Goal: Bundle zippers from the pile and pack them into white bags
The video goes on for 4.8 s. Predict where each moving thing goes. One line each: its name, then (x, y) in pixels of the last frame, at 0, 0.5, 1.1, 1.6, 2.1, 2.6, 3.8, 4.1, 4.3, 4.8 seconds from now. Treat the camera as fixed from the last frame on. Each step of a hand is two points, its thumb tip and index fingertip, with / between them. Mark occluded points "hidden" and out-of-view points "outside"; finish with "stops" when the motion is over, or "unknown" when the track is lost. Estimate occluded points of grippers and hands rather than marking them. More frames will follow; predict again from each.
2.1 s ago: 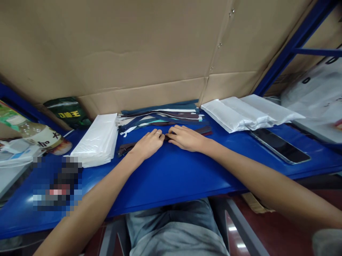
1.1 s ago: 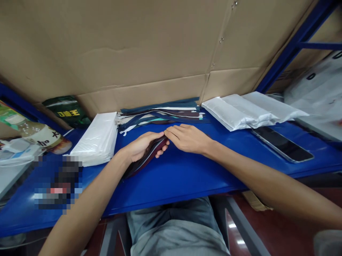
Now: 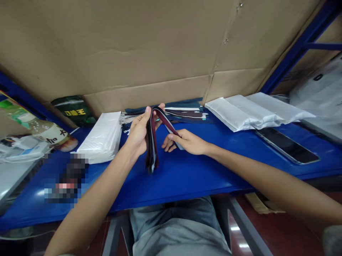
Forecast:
bundle of multicolored zippers: (155, 117) (168, 130) (165, 129) (165, 127) (163, 129) (171, 132) (185, 145) (183, 140) (183, 145) (182, 140)
white padded bag: (103, 132) (103, 132) (103, 132) (103, 132) (105, 133) (131, 123) (148, 147) (148, 148) stops
left hand: (154, 106)/(158, 117) (158, 100)/(167, 105) (148, 104)/(159, 113) (120, 124)/(122, 122) (95, 149)/(97, 147) (150, 127)/(150, 131) (176, 152)/(171, 146) (176, 150)/(170, 142) (180, 154)/(175, 142) (174, 153)/(164, 142)
right hand: (168, 136)/(166, 146) (168, 134)/(164, 144) (166, 136)/(172, 146) (171, 138)/(180, 147) (171, 141)/(180, 149) (182, 140)/(184, 144) (188, 160)/(196, 153) (189, 146)/(192, 147) (183, 150)/(184, 151) (183, 147)/(182, 145)

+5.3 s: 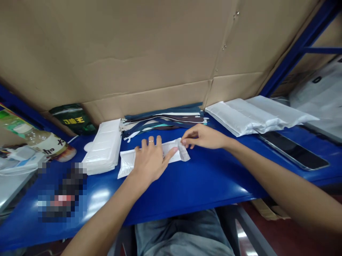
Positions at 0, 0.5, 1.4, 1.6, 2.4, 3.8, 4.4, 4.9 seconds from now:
white padded bag: (152, 156) (152, 156) (146, 146) (200, 104) (267, 102) (284, 106) stops
left hand: (176, 149)/(161, 137) (174, 156)/(165, 141) (171, 144)/(177, 141) (174, 144)/(171, 125) (169, 144)/(172, 142) unknown
right hand: (182, 144)/(183, 145) (177, 148)/(183, 151) (179, 143)/(175, 143) (220, 89)/(211, 93) (256, 89)/(264, 90) (180, 141)/(182, 144) (174, 149)/(171, 147) (173, 149)/(176, 152)

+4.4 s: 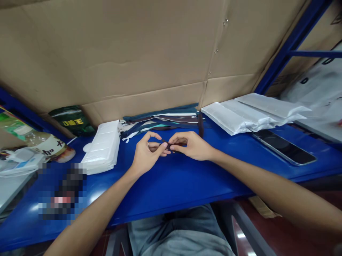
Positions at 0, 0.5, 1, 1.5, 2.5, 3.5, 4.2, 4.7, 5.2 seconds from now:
brown zipper: (200, 124) (203, 125) (203, 125) (202, 125) (162, 126) (170, 145) stops
left hand: (168, 144)/(164, 140) (169, 145)/(166, 147) (171, 148)/(169, 147) (170, 148)/(169, 147) (120, 133)/(121, 130) (160, 147)/(159, 149) (126, 138)/(124, 139) (128, 133)/(128, 133) (129, 133)/(130, 132)
right hand: (171, 148)/(168, 146) (169, 148)/(173, 151) (172, 148)/(172, 147) (172, 148)/(173, 149) (206, 119)/(206, 121) (181, 144)/(175, 143) (192, 140)/(186, 135) (177, 158)/(169, 149) (177, 158)/(169, 149)

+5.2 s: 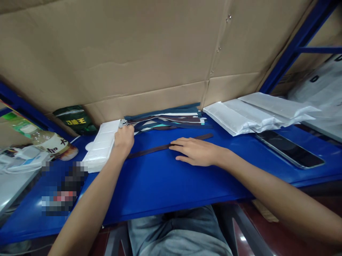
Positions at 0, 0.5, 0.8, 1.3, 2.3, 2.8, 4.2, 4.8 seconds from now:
navy blue zipper: hidden hidden (161, 121) (170, 133) (167, 129) (164, 127) (168, 142) (168, 147)
left hand: (130, 133)/(131, 132) (130, 134)/(130, 133) (128, 130)/(128, 129) (172, 143)/(171, 146) (160, 138)/(161, 139) unknown
right hand: (177, 159)/(169, 149) (177, 159)/(169, 150) (177, 159)/(169, 150) (168, 150)/(169, 152) (180, 135)/(183, 139) (206, 121)/(205, 122) (215, 128)/(216, 124) (203, 127)/(208, 125)

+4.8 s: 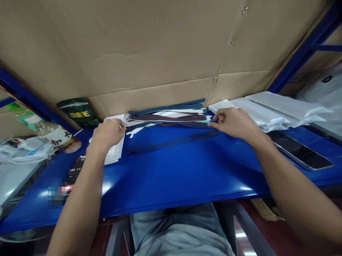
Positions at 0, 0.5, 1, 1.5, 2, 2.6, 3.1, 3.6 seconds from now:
brown zipper: (171, 115) (171, 116) (184, 119) (177, 126) (180, 126) (173, 123) (174, 133) (172, 130)
left hand: (126, 128)/(123, 128) (130, 117)/(132, 116) (168, 125)/(165, 125) (180, 137)/(182, 139) (184, 142)/(183, 138) (149, 126)/(151, 124) (152, 127)/(149, 123) (176, 143)/(175, 145)
right hand: (209, 123)/(215, 122) (204, 126)/(209, 127) (187, 138)/(187, 137) (181, 143)/(183, 147) (183, 142)/(182, 146) (200, 123)/(197, 127) (200, 129)/(196, 130) (184, 141)/(180, 141)

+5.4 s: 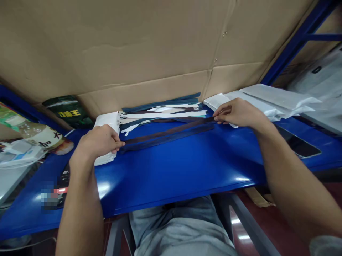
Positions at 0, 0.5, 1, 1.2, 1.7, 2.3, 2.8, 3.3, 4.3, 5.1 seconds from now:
white zipper: (163, 115) (163, 115) (163, 115) (163, 115) (165, 114) (165, 112) (169, 116) (170, 115) (162, 122) hidden

